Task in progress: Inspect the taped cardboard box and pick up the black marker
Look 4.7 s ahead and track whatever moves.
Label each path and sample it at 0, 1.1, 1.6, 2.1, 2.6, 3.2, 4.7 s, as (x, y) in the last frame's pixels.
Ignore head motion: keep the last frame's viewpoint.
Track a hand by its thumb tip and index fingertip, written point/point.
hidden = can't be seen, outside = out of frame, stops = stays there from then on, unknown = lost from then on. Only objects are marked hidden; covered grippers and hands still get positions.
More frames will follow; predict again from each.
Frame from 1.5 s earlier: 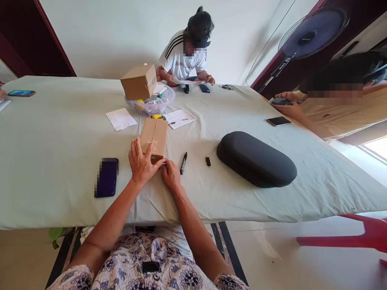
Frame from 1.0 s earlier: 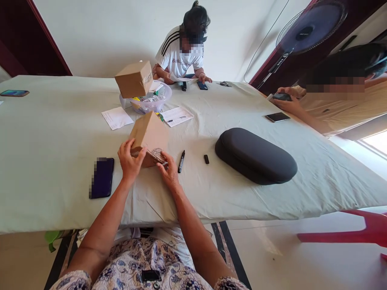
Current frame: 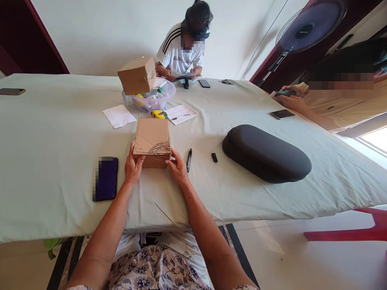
taped cardboard box with black scribbles: (152, 143) (165, 145) (163, 147) (153, 147) (162, 145) (160, 144) (167, 143)
left hand: (144, 154)/(133, 142) (157, 167)/(148, 148) (160, 166)/(147, 156) (142, 159)/(134, 152) (145, 160)/(140, 151) (141, 157)/(139, 153) (152, 166)/(145, 146)
right hand: (165, 160)/(167, 147) (170, 163)/(184, 151) (170, 162)/(181, 154) (171, 164)/(173, 155) (166, 167)/(189, 149) (152, 176)/(173, 149) (176, 162)/(185, 152)

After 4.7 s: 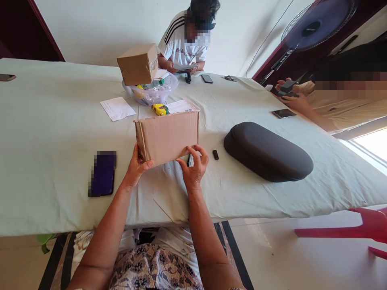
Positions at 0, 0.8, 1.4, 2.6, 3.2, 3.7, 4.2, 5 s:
taped cardboard box with black scribbles: (167, 138) (172, 141) (169, 140) (161, 142) (158, 144) (160, 140) (161, 138) (161, 141)
left hand: (152, 161)/(145, 140) (138, 161)/(138, 140) (148, 160)/(139, 141) (151, 156)/(130, 146) (137, 156)/(127, 142) (134, 154)/(129, 146) (127, 149)/(130, 148) (158, 158)/(133, 150)
right hand: (176, 158)/(186, 148) (200, 153)/(193, 158) (193, 154)/(191, 154) (184, 156)/(185, 152) (192, 155)/(184, 158) (191, 155)/(181, 156) (192, 154)/(184, 156) (167, 159)/(190, 148)

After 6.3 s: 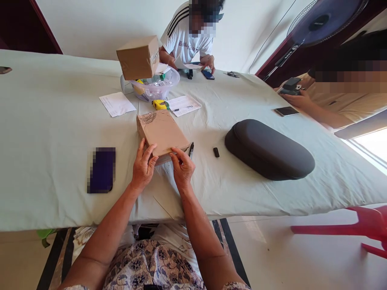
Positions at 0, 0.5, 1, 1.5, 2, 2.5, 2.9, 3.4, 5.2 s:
taped cardboard box with black scribbles: (162, 134) (161, 136) (151, 132) (154, 132) (160, 135) (165, 137) (166, 138) (166, 138) (167, 123)
left hand: (156, 156)/(155, 145) (146, 152)/(149, 145) (128, 147)/(131, 140) (127, 145)/(125, 139) (144, 152)/(125, 136) (156, 159)/(132, 135) (144, 153)/(134, 131) (133, 149)/(140, 138) (133, 144)/(133, 135)
right hand: (172, 153)/(170, 149) (184, 150)/(182, 147) (178, 151)/(177, 150) (170, 158)/(170, 154) (157, 166)/(154, 162) (157, 166)/(153, 165) (185, 152)/(185, 151) (200, 150)/(196, 149) (162, 158)/(173, 145)

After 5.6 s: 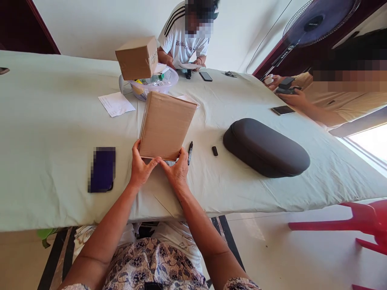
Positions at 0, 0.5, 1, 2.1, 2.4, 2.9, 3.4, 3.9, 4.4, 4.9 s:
taped cardboard box with black scribbles: (167, 126) (158, 124) (172, 129) (165, 141) (166, 140) (165, 141) (168, 137) (171, 136) (165, 135) (157, 134)
right hand: (158, 158)/(177, 146) (169, 155)/(171, 147) (185, 153)/(203, 140) (175, 162)/(189, 152) (173, 162)/(188, 151) (189, 157)/(189, 149) (189, 152)/(190, 148) (185, 150)/(189, 154) (185, 151)/(183, 152) (183, 156)/(182, 150)

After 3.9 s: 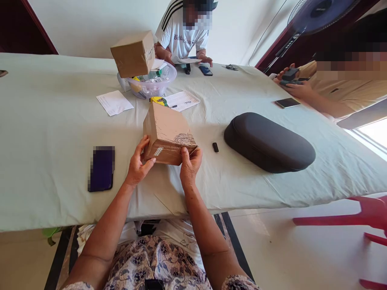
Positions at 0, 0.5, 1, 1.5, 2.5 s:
taped cardboard box with black scribbles: (169, 134) (163, 133) (155, 132) stops
black marker: hidden hidden (188, 146) (184, 147) (177, 164)
left hand: (155, 159)/(149, 140) (153, 154)/(142, 138) (145, 148)/(136, 137) (145, 147)/(136, 138) (148, 148)/(138, 138)
right hand: (184, 148)/(188, 151) (183, 148)/(182, 149) (183, 153)/(181, 148) (185, 150)/(189, 137) (174, 160)/(171, 155)

